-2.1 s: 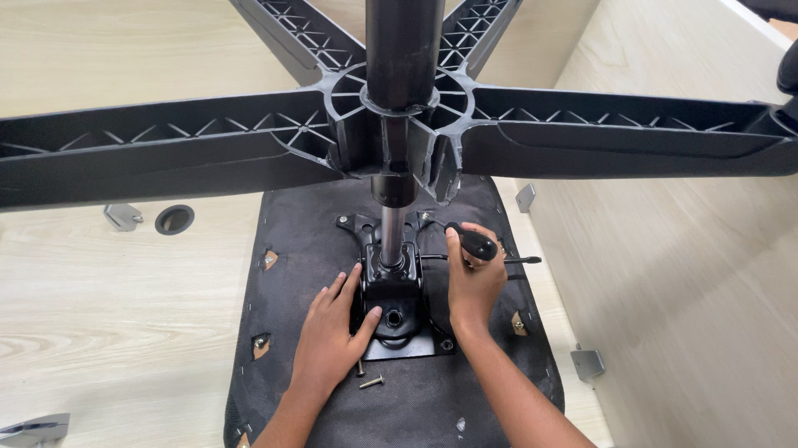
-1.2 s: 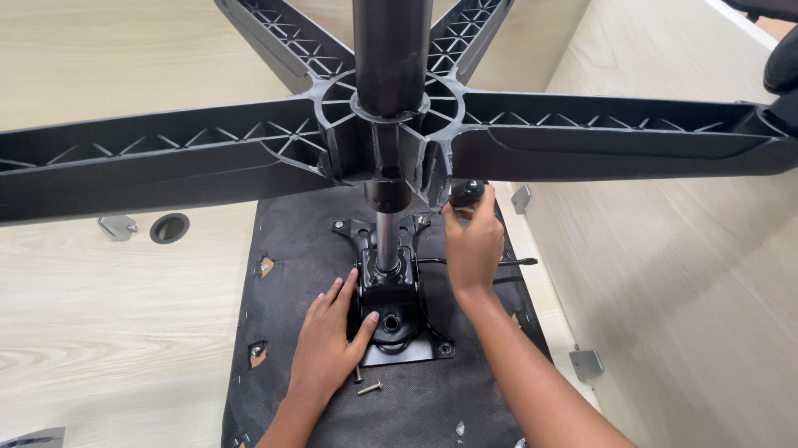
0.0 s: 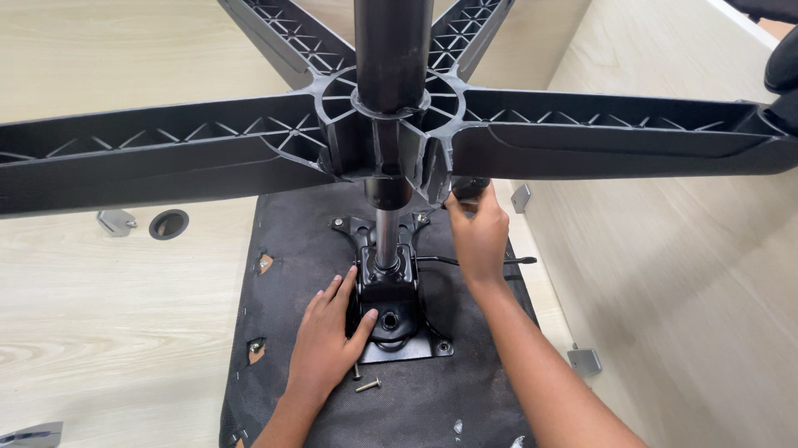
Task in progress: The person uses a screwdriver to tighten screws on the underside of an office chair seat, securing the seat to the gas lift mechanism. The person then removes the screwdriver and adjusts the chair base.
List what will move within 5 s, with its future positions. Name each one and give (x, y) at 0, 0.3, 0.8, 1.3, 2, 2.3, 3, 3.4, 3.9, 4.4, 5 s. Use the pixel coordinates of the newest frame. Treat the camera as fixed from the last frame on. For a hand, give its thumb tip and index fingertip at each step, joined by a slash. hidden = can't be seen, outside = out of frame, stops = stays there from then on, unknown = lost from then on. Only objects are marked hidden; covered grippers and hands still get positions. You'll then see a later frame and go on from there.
right hand: (448, 194)/(459, 186) (446, 190)/(459, 184) (448, 201)/(470, 185) (448, 205)/(464, 201) (448, 200)/(460, 196) (452, 184)/(472, 170) (457, 172)/(458, 160) (456, 167)/(457, 153) (467, 167)/(464, 162) (451, 163)/(454, 163) (456, 195)/(450, 190)

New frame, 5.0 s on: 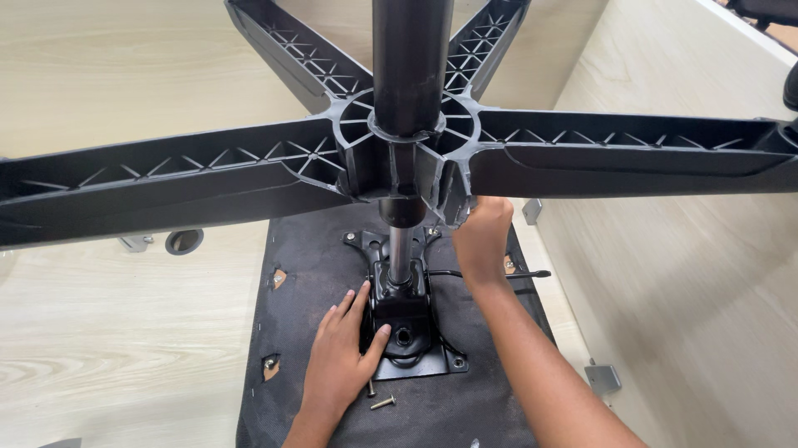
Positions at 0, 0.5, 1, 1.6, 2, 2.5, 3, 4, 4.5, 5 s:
right hand: (468, 209)/(462, 205) (456, 190)/(461, 195) (473, 188)/(468, 197) (464, 186)/(474, 178) (461, 186)/(471, 181) (467, 200)/(463, 195) (464, 207)/(465, 179) (475, 210)/(491, 191) (465, 216)/(469, 203) (467, 209)/(473, 190)

